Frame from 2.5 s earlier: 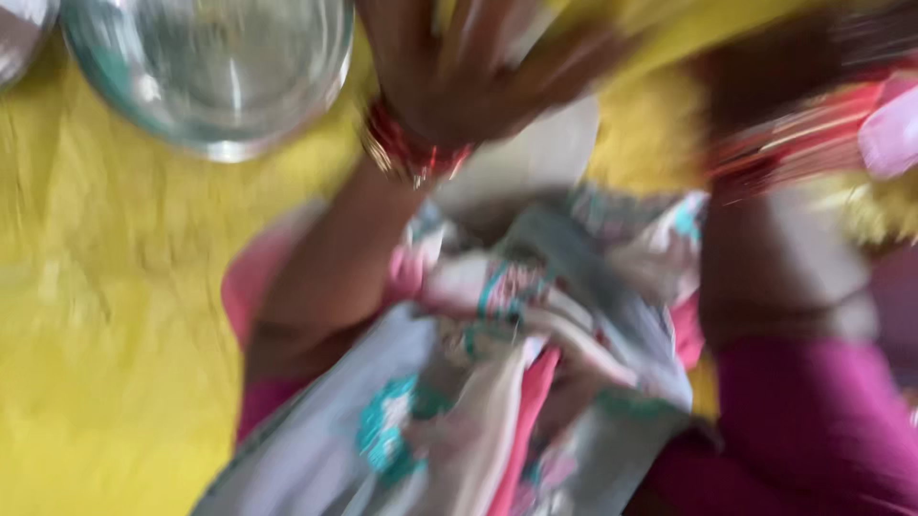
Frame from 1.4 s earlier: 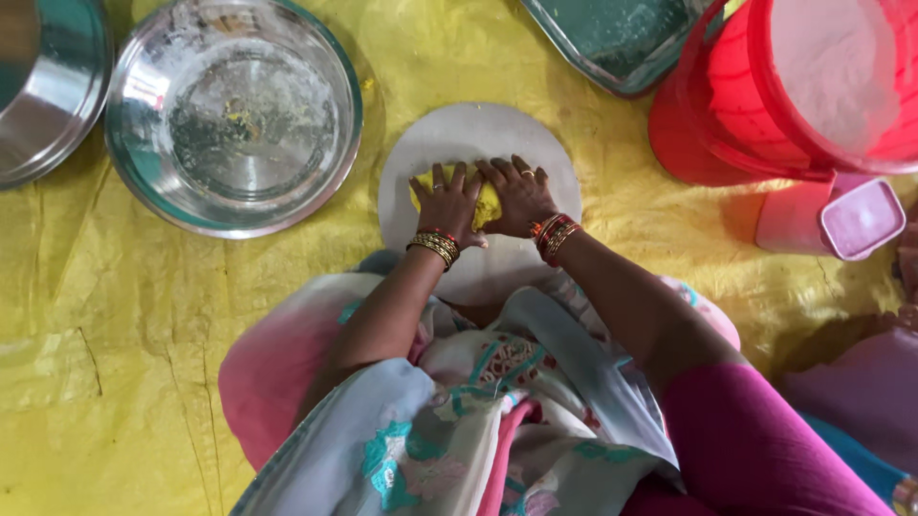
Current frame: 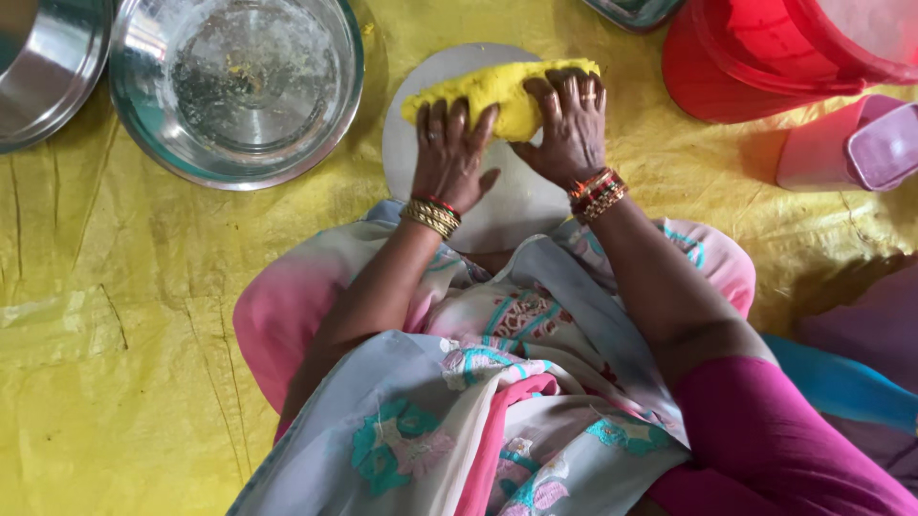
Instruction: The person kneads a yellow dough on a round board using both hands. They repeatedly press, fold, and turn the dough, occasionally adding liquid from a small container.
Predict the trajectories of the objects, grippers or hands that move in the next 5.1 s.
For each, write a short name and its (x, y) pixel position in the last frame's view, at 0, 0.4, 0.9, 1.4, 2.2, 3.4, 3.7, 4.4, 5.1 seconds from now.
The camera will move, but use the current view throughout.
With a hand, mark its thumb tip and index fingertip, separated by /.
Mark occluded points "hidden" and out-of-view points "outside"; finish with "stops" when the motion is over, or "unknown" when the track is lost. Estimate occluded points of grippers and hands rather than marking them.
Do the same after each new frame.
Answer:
yellow dough: (499, 97) (486, 136) (503, 150) (500, 167) (503, 175) (497, 172) (495, 175) (507, 198) (497, 194)
left hand: (491, 176)/(489, 113) (494, 207)/(486, 179) (511, 218)/(474, 158) (521, 227)/(480, 190) (510, 158)/(475, 107) (480, 121)/(473, 98) (476, 171)/(465, 90) (505, 177)/(493, 142) (489, 189)/(487, 114)
right hand: (511, 151)/(527, 98) (522, 168)/(520, 150) (505, 122)/(527, 75) (466, 105)/(482, 91) (528, 171)/(521, 141) (497, 126)/(502, 100) (507, 162)/(503, 126) (511, 158)/(506, 134) (524, 181)/(521, 156)

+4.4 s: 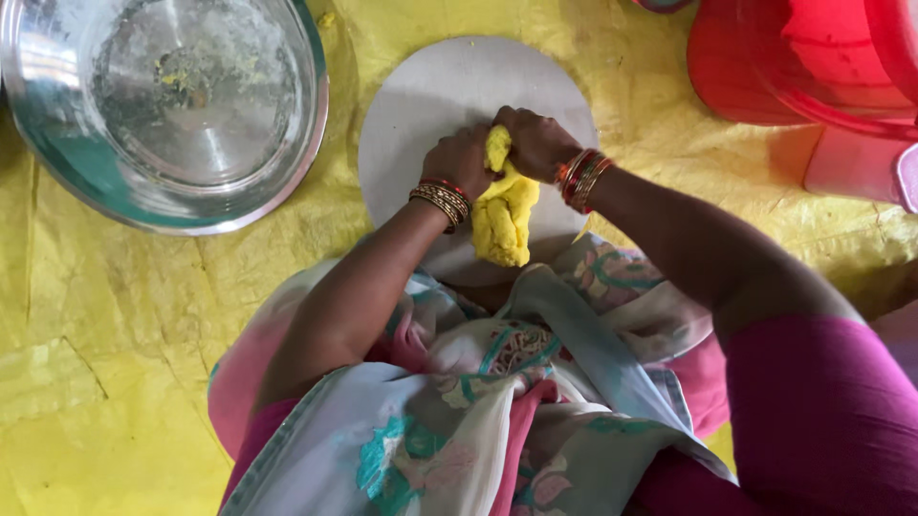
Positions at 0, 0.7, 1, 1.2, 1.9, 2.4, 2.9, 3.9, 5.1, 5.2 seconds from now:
yellow dough: (503, 198) (492, 203) (509, 211) (506, 201) (488, 177) (503, 219) (495, 197) (495, 163) (489, 170) (484, 171)
left hand: (501, 175)/(486, 135) (484, 197)/(478, 107) (509, 228)/(495, 173) (505, 194)/(488, 148) (493, 171)/(472, 111) (512, 217)/(495, 174) (488, 176)/(474, 146) (483, 206)/(486, 112) (472, 196)/(466, 127) (460, 205)/(457, 124)
right hand: (507, 152)/(501, 124) (523, 194)/(519, 160) (531, 211)/(504, 153) (516, 187)/(499, 143) (513, 179)/(509, 127) (512, 212)/(496, 163) (498, 169)/(505, 134) (499, 196)/(486, 106) (508, 193)/(506, 124) (510, 197)/(512, 122)

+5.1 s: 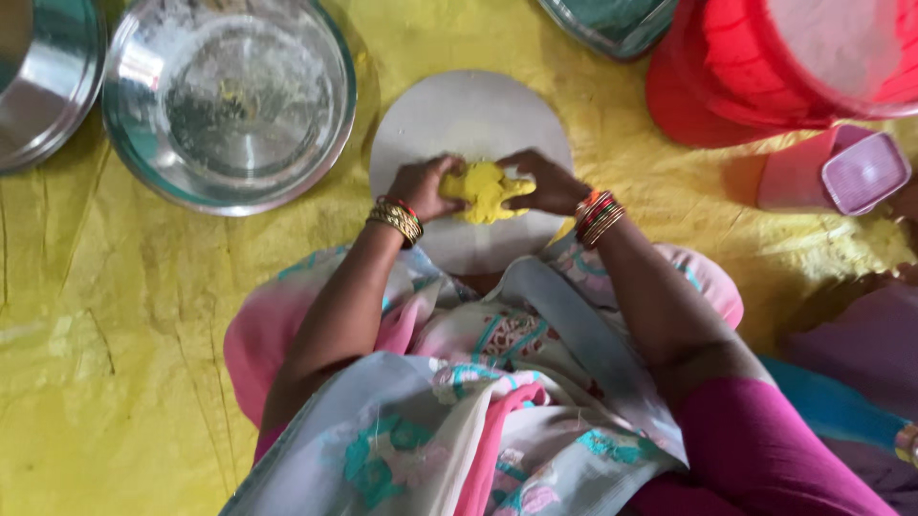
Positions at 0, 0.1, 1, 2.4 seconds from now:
yellow dough: (485, 191) (481, 192) (480, 165) (481, 163)

